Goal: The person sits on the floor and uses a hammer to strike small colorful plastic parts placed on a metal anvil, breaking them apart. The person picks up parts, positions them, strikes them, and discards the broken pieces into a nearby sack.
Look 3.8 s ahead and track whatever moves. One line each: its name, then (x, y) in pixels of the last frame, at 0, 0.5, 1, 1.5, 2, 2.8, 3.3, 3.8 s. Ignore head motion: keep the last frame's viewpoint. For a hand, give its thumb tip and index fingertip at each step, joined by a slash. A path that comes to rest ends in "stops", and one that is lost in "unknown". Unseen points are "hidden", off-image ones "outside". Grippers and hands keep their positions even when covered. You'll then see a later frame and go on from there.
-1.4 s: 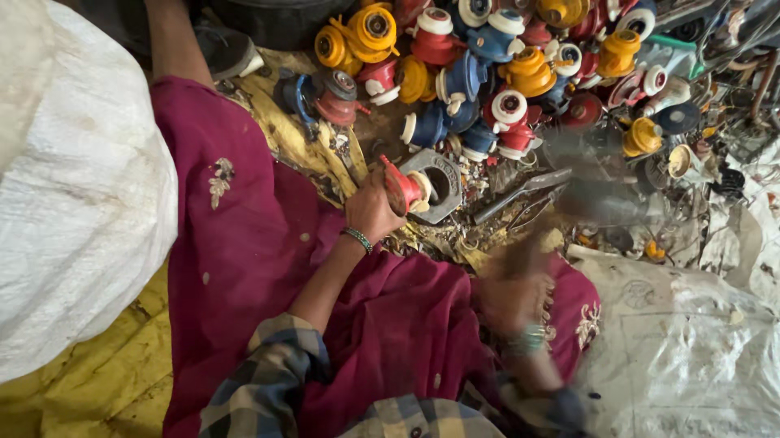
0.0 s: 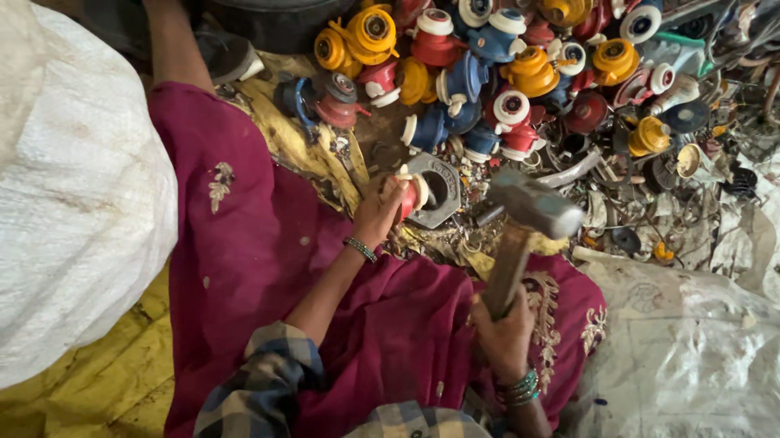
hammer with wooden handle: (522, 237) (447, 222) (587, 240) (667, 224) (485, 203) (675, 236) (466, 211) (487, 232)
red gas regulator: (408, 195) (399, 197) (399, 201) (399, 202) (397, 200) (396, 202) stops
left hand: (405, 181)/(392, 172) (407, 225)/(386, 180) (399, 228)/(381, 192) (402, 230)/(380, 192) (403, 227)/(382, 192) (401, 229)/(379, 191) stops
right hand: (475, 297)/(493, 281) (436, 286)/(453, 276) (489, 275)/(506, 269) (530, 270)/(549, 261) (463, 282)/(484, 261) (550, 278)/(561, 269) (459, 280)/(478, 253) (470, 276)/(477, 257)

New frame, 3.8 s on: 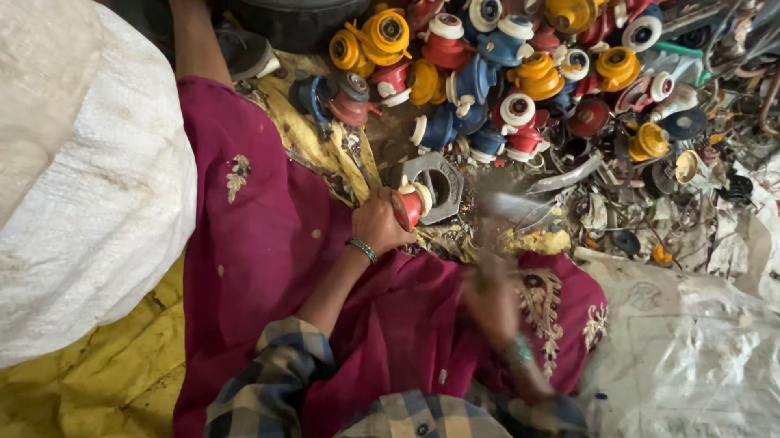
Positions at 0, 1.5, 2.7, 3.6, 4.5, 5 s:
hammer with wooden handle: (497, 231) (479, 214) (468, 225) (466, 217) (458, 231) (458, 231)
red gas regulator: (409, 206) (404, 205) (404, 206) (397, 204) (383, 204) (396, 201)
left hand: (411, 231)/(391, 195) (409, 227)/(383, 184) (408, 231)/(382, 190) (408, 233)/(380, 195) (357, 174)/(378, 195) (398, 201)/(391, 222)
right hand: (480, 273)/(487, 255) (457, 278)/(473, 263) (452, 266)/(467, 253) (456, 280)/(471, 268) (452, 284)/(463, 272) (451, 284)/(460, 271)

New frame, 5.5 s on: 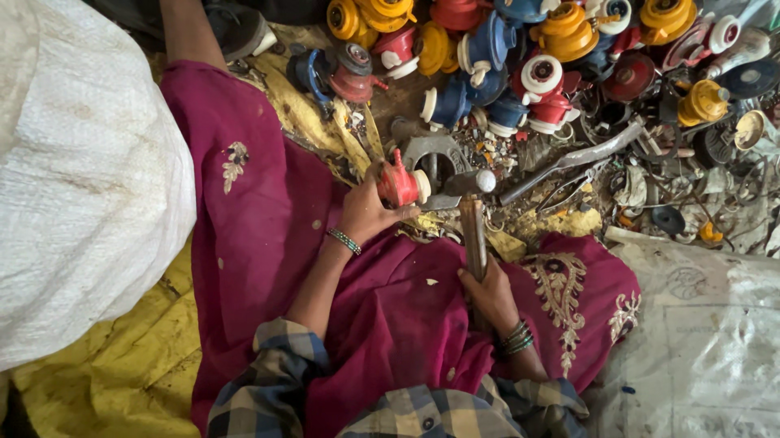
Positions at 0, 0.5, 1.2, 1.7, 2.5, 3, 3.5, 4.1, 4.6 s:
hammer with wooden handle: (472, 215) (467, 215) (445, 212) (607, 218) (458, 206) (711, 273) (705, 227) (598, 179) (442, 195)
red gas regulator: (401, 185) (403, 189) (404, 191) (407, 189) (408, 188) (406, 190) (407, 190) (402, 190) (408, 207)
left hand: (420, 213)/(383, 158) (412, 212)/(379, 173) (409, 218)/(381, 174) (409, 216)/(379, 178) (415, 216)/(382, 179) (417, 217)/(379, 186) (417, 216)/(377, 185) (412, 212)/(378, 179) (413, 238)/(388, 210)
right hand: (460, 271)/(470, 261) (454, 267)/(467, 261) (443, 257)/(460, 241) (487, 253)/(491, 237) (462, 254)/(465, 256) (575, 282)/(571, 258) (576, 256)/(556, 255) (542, 251)/(534, 248) (454, 240)/(459, 242)

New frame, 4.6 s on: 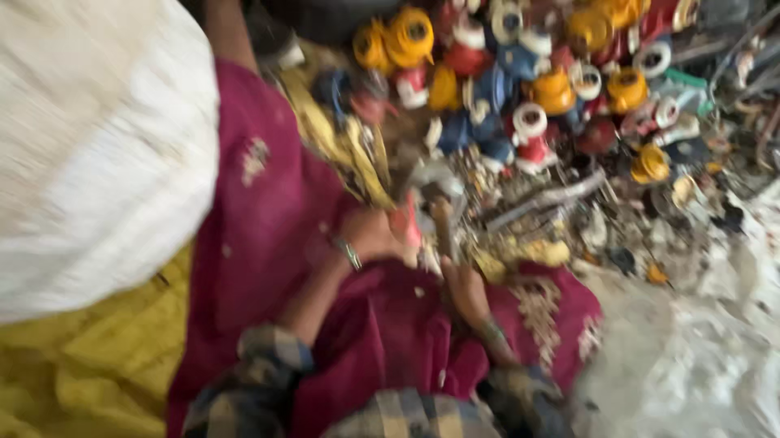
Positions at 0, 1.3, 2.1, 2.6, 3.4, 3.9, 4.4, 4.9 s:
hammer with wooden handle: (441, 217) (569, 221) stops
red gas regulator: (406, 225) (391, 216) (380, 213) (382, 221) stops
small metal ring: hidden (421, 255) (421, 255) (420, 254) (418, 253) (402, 250) hidden hidden
white plastic fragments: hidden (440, 259) (440, 259) (448, 253) (464, 241) (398, 269) hidden hidden
left hand: (411, 253)/(388, 225) (410, 249)/(411, 244) (370, 237)/(377, 233) (415, 255)/(415, 249) (404, 236)/(413, 236) (394, 234)/(401, 250) (422, 309)/(411, 280) (423, 295)/(414, 277)
right hand: (448, 259)/(451, 263) (527, 226)/(521, 223) (480, 239)/(487, 225) (440, 263)/(442, 239) (462, 247)/(466, 235) (458, 247)/(459, 240) (443, 256)/(452, 248) (421, 254)/(416, 240)

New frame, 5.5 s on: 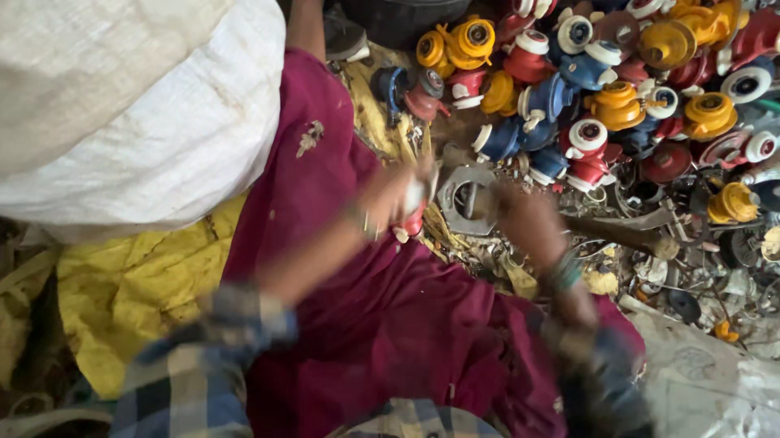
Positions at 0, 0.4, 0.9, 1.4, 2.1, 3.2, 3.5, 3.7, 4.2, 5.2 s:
curved white plastic piece: (381, 215) (381, 215) (384, 214) (427, 218) (450, 284) (462, 266) (463, 257) hidden hidden hidden
left hand: (426, 171)/(426, 193) (408, 67)/(383, 65) (383, 215)/(379, 216) (422, 220)/(422, 219) (453, 283)/(440, 280) (462, 266)/(456, 262) (454, 257)/(454, 252) (450, 255)/(444, 247) (460, 273)/(461, 250) (443, 250)/(447, 245)
right hand: (484, 206)/(492, 189) (542, 140)/(544, 132) (519, 248)/(522, 243) (487, 236)/(499, 231) (473, 245)/(478, 242) (486, 241)/(490, 236) (470, 255)/(468, 242) (458, 263)/(458, 250) (554, 52)/(563, 40) (460, 247)/(470, 244)

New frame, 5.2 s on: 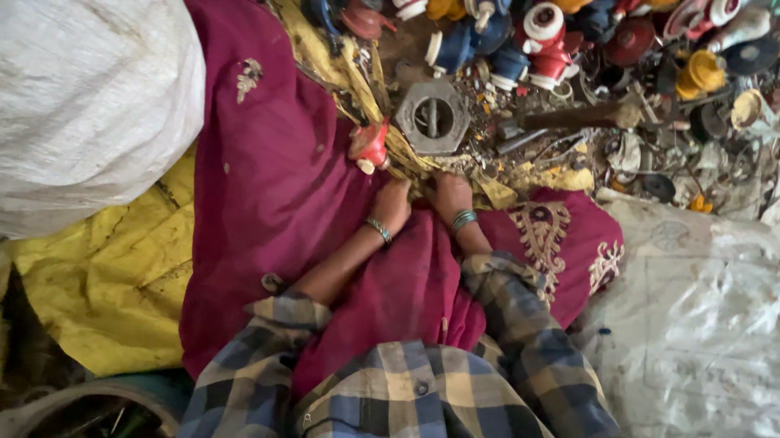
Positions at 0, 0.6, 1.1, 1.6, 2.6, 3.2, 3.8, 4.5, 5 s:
red gas regulator: (368, 145) (368, 145) (368, 145) (368, 145) (367, 139) (394, 153) (397, 161) (395, 160) (385, 177)
left hand: (405, 193)/(409, 187) (427, 188)/(422, 173) (393, 180)/(401, 169) unknown
right hand: (422, 186)/(433, 181) (458, 172)/(451, 172) (444, 181)/(441, 179) (435, 187)/(443, 182) (407, 177)/(411, 169) (413, 173)/(415, 158) (434, 162)/(417, 162) (427, 156)/(424, 139) (404, 182)/(402, 163)

